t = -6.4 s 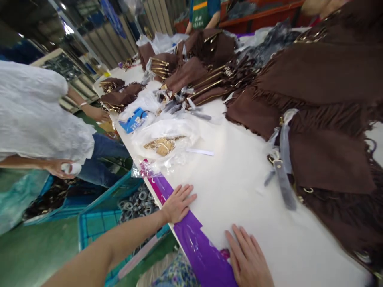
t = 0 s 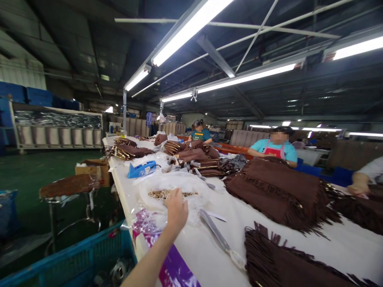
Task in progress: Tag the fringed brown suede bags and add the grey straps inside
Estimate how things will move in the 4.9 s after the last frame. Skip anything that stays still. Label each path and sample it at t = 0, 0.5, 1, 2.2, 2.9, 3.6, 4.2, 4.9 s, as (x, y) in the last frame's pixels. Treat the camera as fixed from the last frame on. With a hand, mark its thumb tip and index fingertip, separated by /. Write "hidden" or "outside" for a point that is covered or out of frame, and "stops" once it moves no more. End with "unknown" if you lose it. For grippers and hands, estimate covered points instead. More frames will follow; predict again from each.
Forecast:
fringed brown suede bag: (290, 267) (290, 267) (290, 267) (290, 267) (290, 267) (290, 267) (290, 267) outside
brown paper hang tag: hidden (168, 195) (254, 259) outside outside outside outside hidden
left hand: (187, 204)/(186, 198) (164, 189)/(165, 192) (245, 236)/(242, 244) outside outside outside (242, 265)/(243, 261) (225, 246)/(235, 241)

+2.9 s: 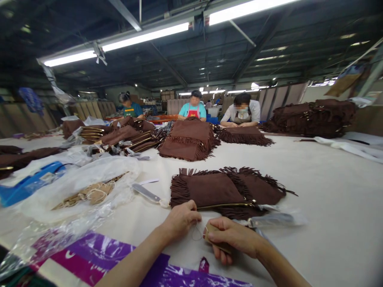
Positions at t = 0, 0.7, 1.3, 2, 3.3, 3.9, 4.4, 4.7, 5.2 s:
fringed brown suede bag: (209, 192) (209, 192) (209, 192) (201, 194) (198, 197) (198, 198) (196, 194) stops
brown paper hang tag: (217, 238) (209, 236) (202, 233) hidden hidden hidden (160, 216) (164, 214) (167, 214)
left hand: (194, 219)/(198, 222) (203, 226)/(206, 230) (165, 208)/(166, 205) (152, 204)/(159, 195) (154, 205)/(155, 195) (153, 209)/(157, 209) (152, 193)/(153, 195) (157, 199)/(158, 199) (156, 196)/(155, 199)
right hand: (207, 239)/(213, 241) (217, 221)/(211, 210) (177, 204)/(182, 211) (163, 197)/(163, 202) (163, 205)/(162, 208) (165, 207)/(163, 210) (156, 197)/(156, 203) (160, 193)/(161, 200) (159, 191)/(161, 193)

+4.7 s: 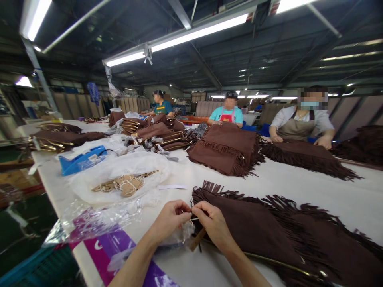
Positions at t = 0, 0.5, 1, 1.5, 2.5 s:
brown paper hang tag: (197, 238) (202, 240) (197, 207) (193, 209) (154, 198)
left hand: (190, 214)/(191, 214) (190, 211)/(188, 214) (184, 202)/(178, 204) (183, 199)/(182, 202) (151, 192)/(152, 188)
right hand: (194, 208)/(195, 218) (195, 207)/(196, 208) (200, 206)/(200, 205) (196, 208)/(199, 214) (195, 214)/(194, 213)

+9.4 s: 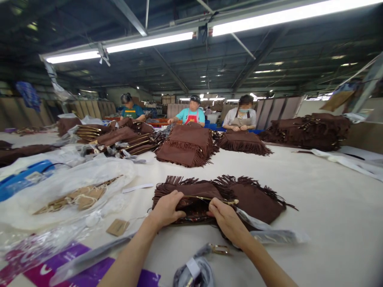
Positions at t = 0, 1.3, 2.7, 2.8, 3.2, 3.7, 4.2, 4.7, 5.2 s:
fringed brown suede bag: (191, 201) (182, 198) (187, 200) (188, 200) (194, 201) (198, 201) (201, 200) (202, 198) (206, 196)
coiled grey strap: (194, 273) (194, 273) (194, 273) (194, 273) outside (193, 265) (160, 229) (165, 234) (169, 234)
left hand: (183, 210)/(183, 203) (166, 193)/(170, 188) (169, 193)/(172, 194) (169, 191)/(169, 185) (213, 271)/(213, 263) (197, 238)/(194, 247) (164, 198)/(164, 203) (170, 202)/(174, 202) (174, 194)/(175, 200)
right hand: (211, 204)/(215, 214) (175, 207)/(174, 213) (172, 199)/(173, 204) (174, 199)/(175, 203) (177, 201)/(177, 204) (177, 202)/(178, 205) (176, 212)/(176, 216) (175, 208)/(178, 213) (176, 201)/(177, 207)

